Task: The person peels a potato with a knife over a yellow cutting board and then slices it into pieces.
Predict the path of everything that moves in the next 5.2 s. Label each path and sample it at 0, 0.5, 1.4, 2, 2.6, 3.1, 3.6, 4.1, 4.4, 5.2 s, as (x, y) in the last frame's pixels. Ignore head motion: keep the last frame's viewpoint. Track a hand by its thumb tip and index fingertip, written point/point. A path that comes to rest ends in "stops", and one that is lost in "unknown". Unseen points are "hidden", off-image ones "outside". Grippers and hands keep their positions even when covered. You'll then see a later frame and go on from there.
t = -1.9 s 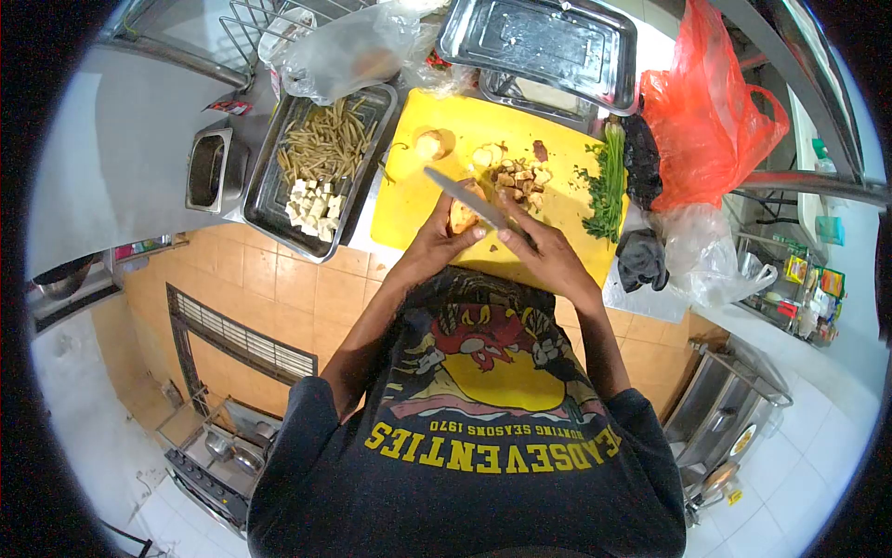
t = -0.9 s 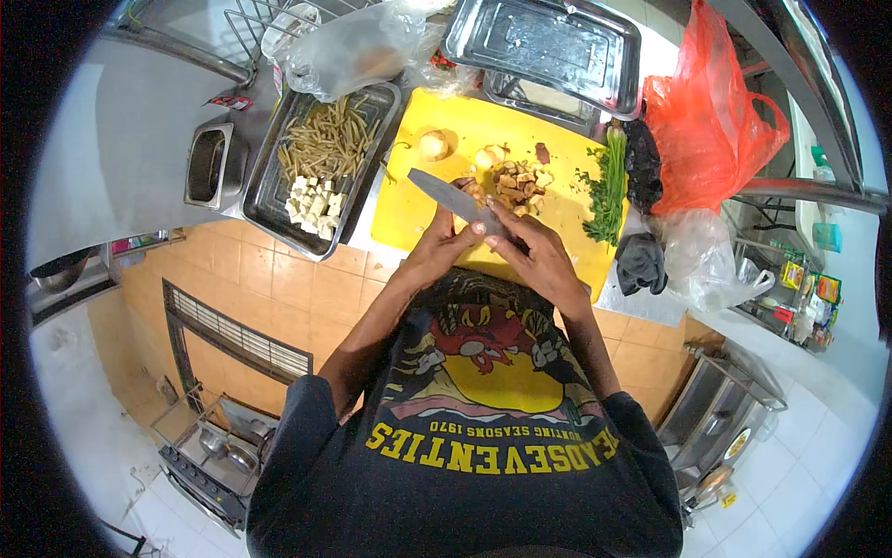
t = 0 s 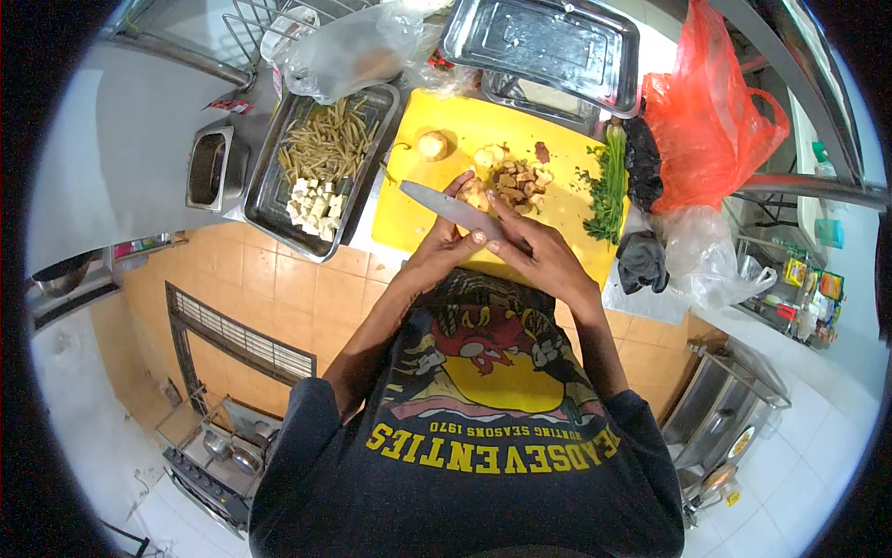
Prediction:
kitchen knife: (474, 220) (471, 212) (554, 183) (557, 189) (555, 186) (556, 193) (548, 192) (536, 209) (530, 204) (506, 166)
large peeled potato: (474, 201) (471, 199) (450, 189) (467, 154) (476, 144) stops
brown-skinned potato: (378, 64) (378, 64) (378, 64) (378, 64) (378, 64) (378, 64) hidden hidden hidden (312, 152)
clear plastic bag: (353, 52) (353, 52) (353, 52) (353, 52) (353, 52) (353, 52) (373, 44) (361, 44) (368, 40) (356, 45)
left hand: (488, 229)/(468, 170) (481, 221)/(468, 179) (451, 208)/(445, 172) (471, 163)/(465, 142) (464, 163)/(452, 131) (398, 133)/(382, 112) (362, 55)/(362, 44) (391, 52)/(392, 30) (366, 57)/(363, 41) (308, 127)/(316, 135)
right hand: (493, 245)/(495, 193) (489, 242)/(491, 199) (559, 193)/(554, 200) (555, 203)/(562, 194) (557, 208)/(564, 198) (554, 214)/(562, 202) (544, 215)/(552, 204) (529, 226)/(539, 215) (520, 224)/(532, 214) (500, 187)/(509, 165)

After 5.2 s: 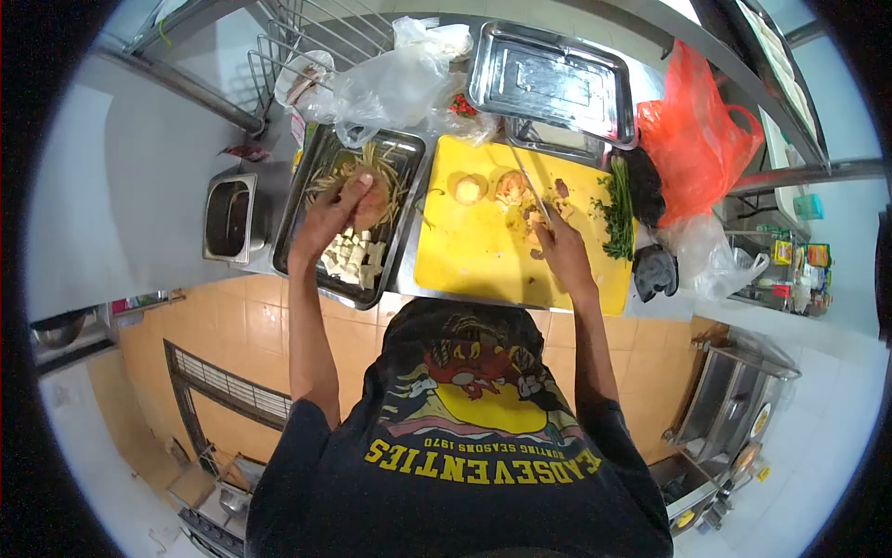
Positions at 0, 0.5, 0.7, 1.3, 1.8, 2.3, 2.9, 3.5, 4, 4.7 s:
kitchen knife: (539, 204) (507, 177) (493, 171) (494, 174) (544, 246) (545, 263) (553, 233) (545, 278) (527, 259) (558, 264)
large peeled potato: (511, 187) (501, 187) (492, 186) (473, 179) stops
small peeled potato: (468, 190) (468, 190) (468, 190) (447, 187) stops
brown-skinned potato: (368, 199) (394, 230) (397, 243) (440, 238) (451, 240) (447, 252) (450, 248) (441, 244) (440, 246) (466, 242)
pile of potato peels: (541, 220) (541, 220) (541, 220) (541, 220) (541, 220) (541, 220) (550, 204) stops
left hand: (365, 174)/(359, 183) (399, 214)/(375, 216) (401, 227)/(385, 227) (456, 224)/(433, 223) (467, 226)/(447, 228) (461, 239)/(438, 240) (470, 243)/(443, 234) (460, 244)/(440, 232) (463, 243)/(444, 230) (492, 246)/(465, 226)
right hand: (537, 223)/(540, 203) (506, 206)/(509, 164) (493, 200)/(493, 163) (496, 190)/(497, 161) (565, 261)/(565, 252) (562, 276)/(561, 268) (566, 251)/(565, 241) (564, 293)/(567, 288) (542, 273)/(542, 267) (574, 278)/(575, 273)

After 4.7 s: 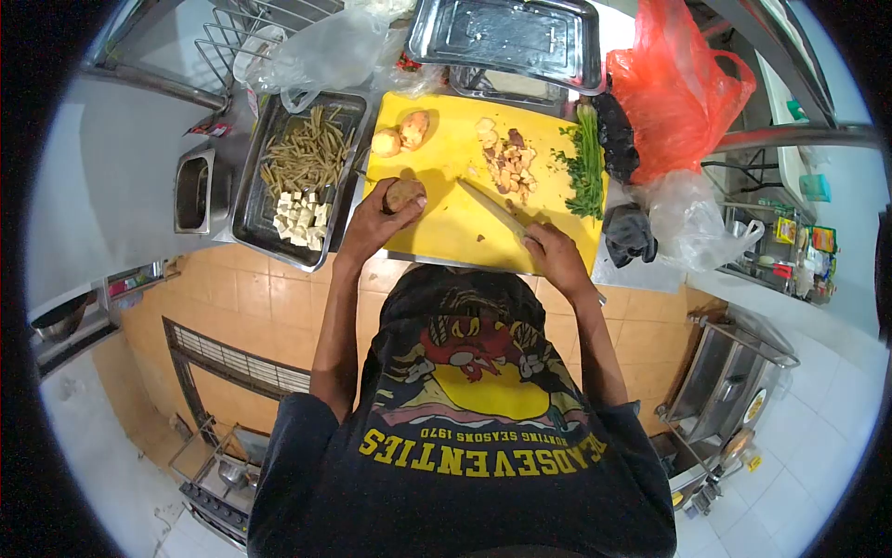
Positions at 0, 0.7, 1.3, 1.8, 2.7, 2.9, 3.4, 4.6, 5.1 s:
kitchen knife: (509, 220) (527, 194) (521, 193) (519, 192) (520, 200) (525, 202) (519, 200) (510, 198) (505, 196)
brown-skinned potato: (406, 198) (450, 175) (457, 176) (440, 180) (453, 166) (451, 164) (448, 177) (462, 173) (467, 172)
left hand: (423, 200)/(403, 182) (467, 193)/(443, 149) (474, 192)/(444, 150) (464, 194)/(429, 159) (471, 181)/(444, 143) (471, 178)/(446, 142) (458, 189)/(437, 148) (470, 172)/(454, 151) (483, 182)/(454, 149)
right hand: (527, 236)/(529, 231) (542, 220)/(543, 210) (536, 215)/(539, 218) (535, 219)/(536, 219) (536, 220)/(538, 223) (540, 224)/(542, 227) (536, 220)/(536, 222) (526, 222)/(527, 218) (517, 220)/(521, 219)

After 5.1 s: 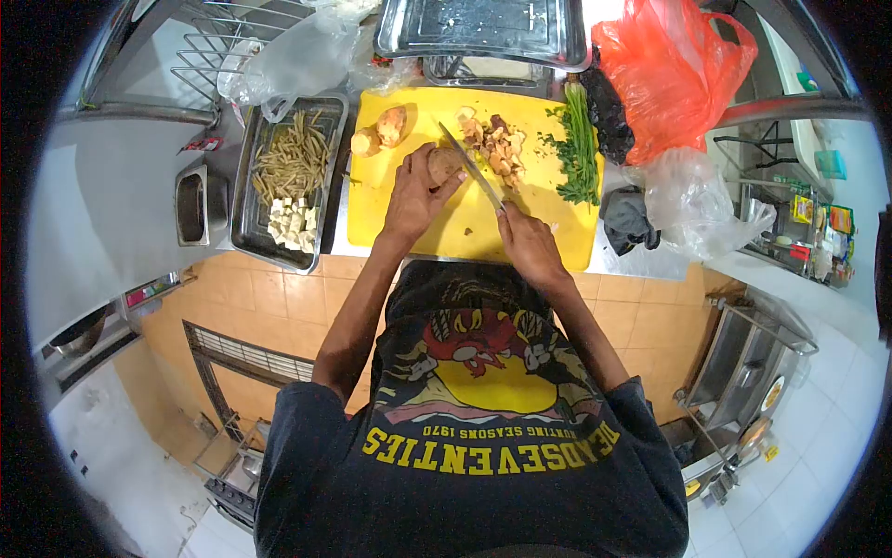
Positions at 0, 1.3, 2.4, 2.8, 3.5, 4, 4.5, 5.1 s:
kitchen knife: (486, 187) (461, 156) (502, 186) (491, 193) (490, 195) (483, 188) (471, 172) (477, 184)
brown-skinned potato: (445, 166) (447, 167) (425, 168) (419, 188) (442, 177) (444, 178) (442, 175) (433, 178)
left hand: (461, 174)/(430, 142) (463, 174)/(437, 144) (441, 172)/(411, 148) (433, 199)/(415, 164) (462, 188)/(432, 153) (460, 187)/(437, 153) (456, 180)/(431, 150) (450, 183)/(421, 152)
right hand: (500, 212)/(506, 210) (476, 177)/(482, 177) (513, 205)/(521, 204) (507, 216)/(515, 214) (504, 220)/(513, 220) (500, 213)/(508, 215) (486, 193)/(491, 191) (492, 206)/(496, 196)

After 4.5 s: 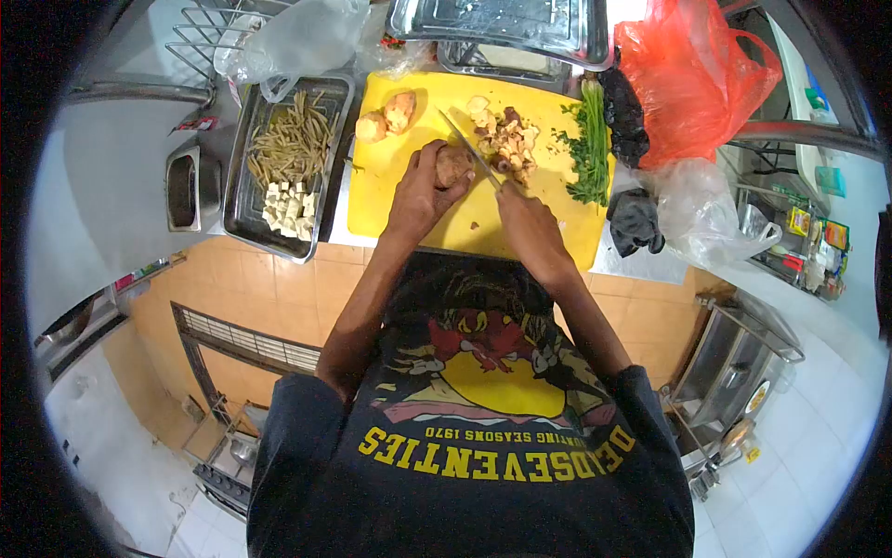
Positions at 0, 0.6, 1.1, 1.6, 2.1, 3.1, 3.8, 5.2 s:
kitchen knife: (484, 166) (487, 177) (508, 172) (522, 174) (503, 174) (512, 160) (464, 178) (439, 202)
brown-skinned potato: (453, 167) (444, 169) (426, 175) (435, 173) (434, 176) (453, 163) (444, 158) (445, 174)
left hand: (467, 173)/(443, 140) (460, 176)/(433, 142) (427, 162)/(418, 146) (405, 154)/(437, 150) (407, 149)/(444, 154) (425, 144)/(449, 132) (412, 134)/(454, 134) (425, 144)/(458, 159)
right hand: (498, 188)/(502, 187) (502, 202)/(505, 190) (523, 200)/(526, 197) (529, 200)/(523, 208) (510, 195)/(506, 183) (527, 181)/(527, 172) (478, 201)/(486, 162) (453, 226)/(455, 171)

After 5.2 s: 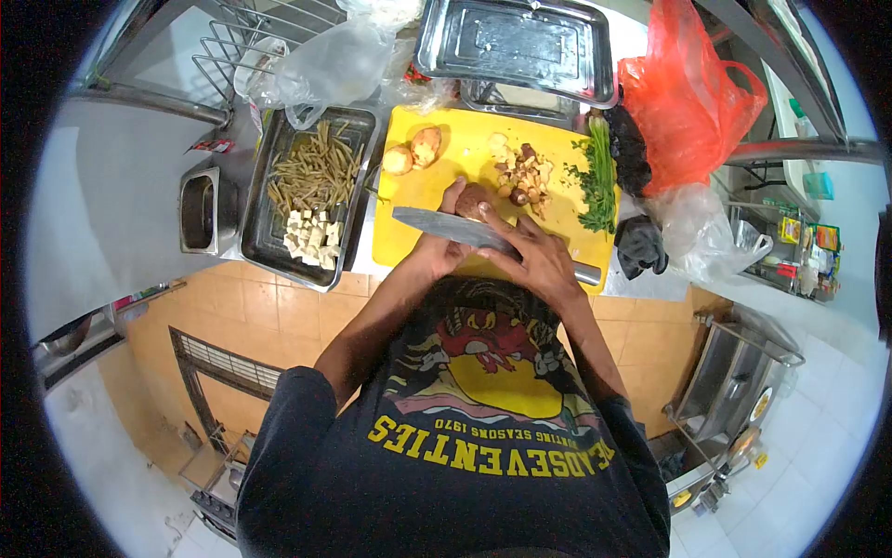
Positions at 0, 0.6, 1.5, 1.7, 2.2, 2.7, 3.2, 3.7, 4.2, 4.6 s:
kitchen knife: (471, 233) (468, 230) (465, 232) (464, 224) (495, 190) (493, 194) (467, 222) (462, 230) (466, 227) (463, 213)
left hand: (456, 178)/(484, 192) (449, 182)/(474, 192) (450, 182)/(474, 193) (446, 177)/(466, 180) (456, 179)/(493, 197) (450, 172)/(479, 177) (446, 176)/(481, 182) (439, 176)/(471, 182) (446, 180)/(476, 184) (439, 183)/(461, 179)
right hand: (485, 255)/(486, 204) (480, 252)/(486, 202) (488, 256)/(483, 205) (484, 247)/(489, 198) (510, 219)/(510, 184) (505, 218)/(514, 182) (481, 245)/(494, 186) (478, 250)/(483, 196) (485, 249)/(486, 202) (482, 243)/(485, 196)

